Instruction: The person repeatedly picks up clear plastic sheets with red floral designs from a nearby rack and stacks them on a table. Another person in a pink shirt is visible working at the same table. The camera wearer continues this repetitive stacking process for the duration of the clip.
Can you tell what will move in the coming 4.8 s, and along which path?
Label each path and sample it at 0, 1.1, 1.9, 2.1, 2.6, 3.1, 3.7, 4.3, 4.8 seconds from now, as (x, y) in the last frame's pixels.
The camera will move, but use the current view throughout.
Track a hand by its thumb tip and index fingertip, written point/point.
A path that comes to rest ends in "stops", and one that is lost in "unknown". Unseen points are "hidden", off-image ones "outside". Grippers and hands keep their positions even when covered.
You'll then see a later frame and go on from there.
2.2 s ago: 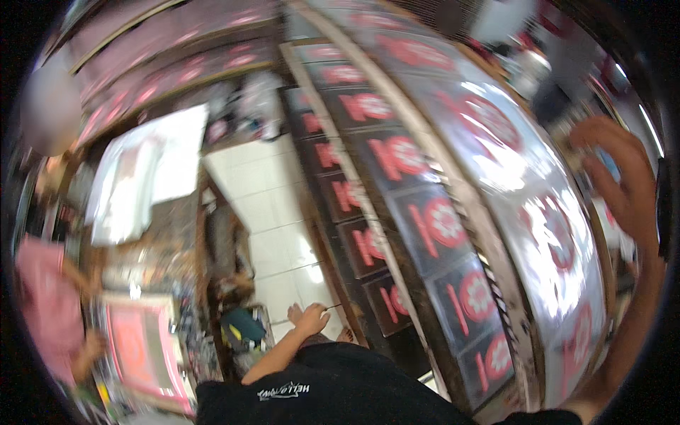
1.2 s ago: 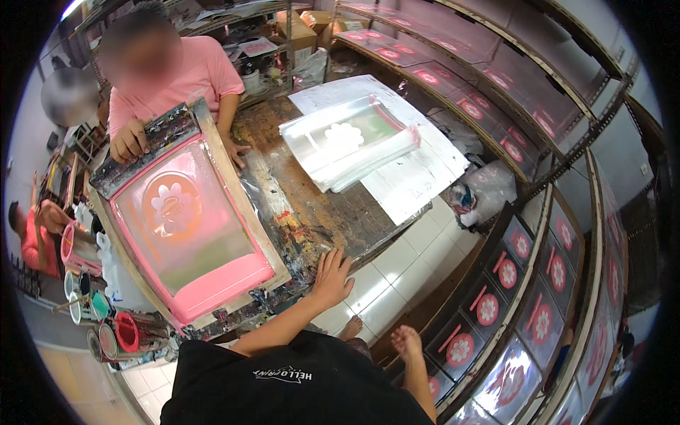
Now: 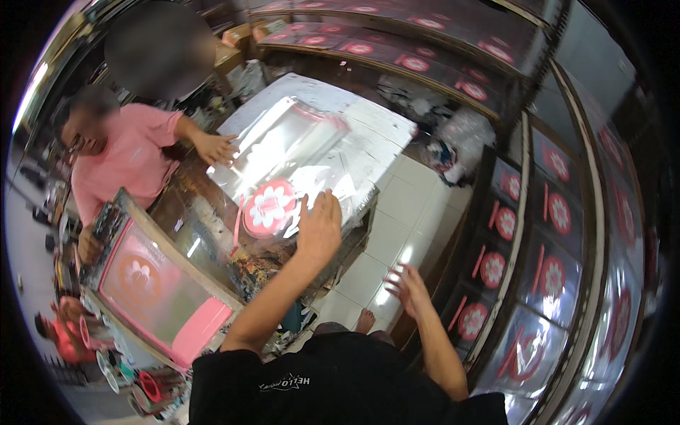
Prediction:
clear plastic sheet with red flower print: (270, 208) outside outside stops
left hand: (333, 219)/(331, 199) (327, 409)/(340, 403) (285, 413)/(291, 406) (288, 407)/(293, 399) (292, 412)/(296, 405) (290, 412)/(294, 405) (302, 410)/(308, 401) (327, 349)/(329, 333) (318, 296)/(316, 282)
right hand: (404, 274)/(398, 265) outside outside outside outside outside outside (421, 393)/(420, 386) (393, 351)/(392, 347)

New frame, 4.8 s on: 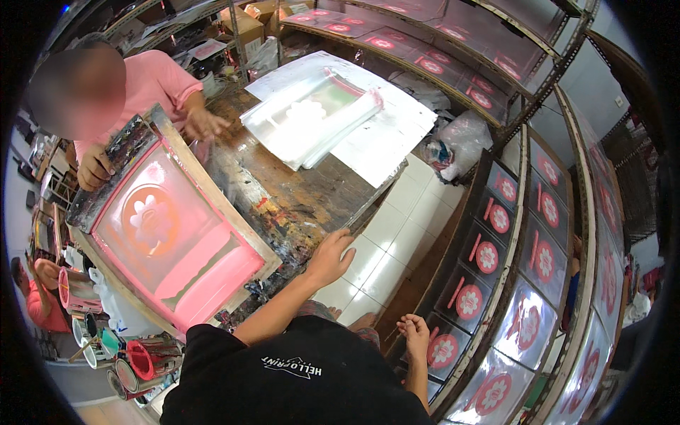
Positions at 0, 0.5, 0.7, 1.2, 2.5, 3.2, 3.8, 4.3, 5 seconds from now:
clear plastic sheet with red flower print: hidden (272, 147) (270, 157) (362, 182) outside outside outside outside outside
left hand: (353, 252)/(350, 239) (318, 152)/(319, 123) (313, 146)/(314, 132) (398, 202)/(397, 194) (376, 332)/(381, 325) (310, 342)/(309, 338) (307, 343)/(305, 338) (305, 342)/(305, 338) outside
right hand: (408, 319)/(406, 315) (417, 298)/(415, 295) (419, 306)/(417, 303) (439, 265)/(433, 251) outside outside outside outside (480, 391)/(481, 386)

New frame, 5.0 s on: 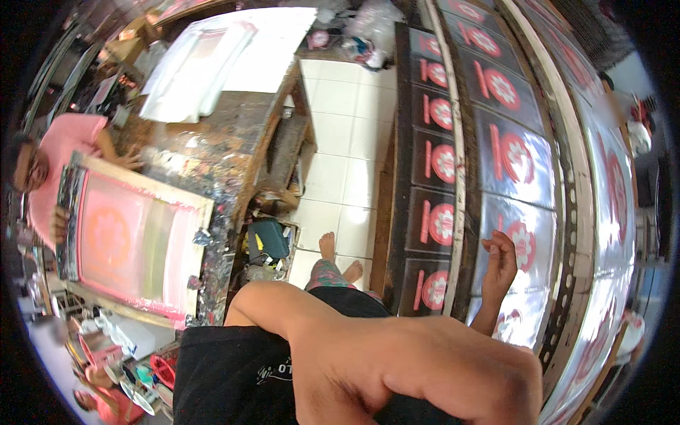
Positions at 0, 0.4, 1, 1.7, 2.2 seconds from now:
clear plastic sheet with red flower print: hidden hidden (175, 99) (246, 85) (433, 126)
left hand: outside outside (223, 78)/(209, 58) (314, 94)/(309, 73) (364, 121)/(370, 96)
right hand: (495, 248)/(493, 242) (472, 223)/(471, 216) (400, 164)/(395, 161) (303, 104)/(317, 79) (492, 156)/(500, 148)

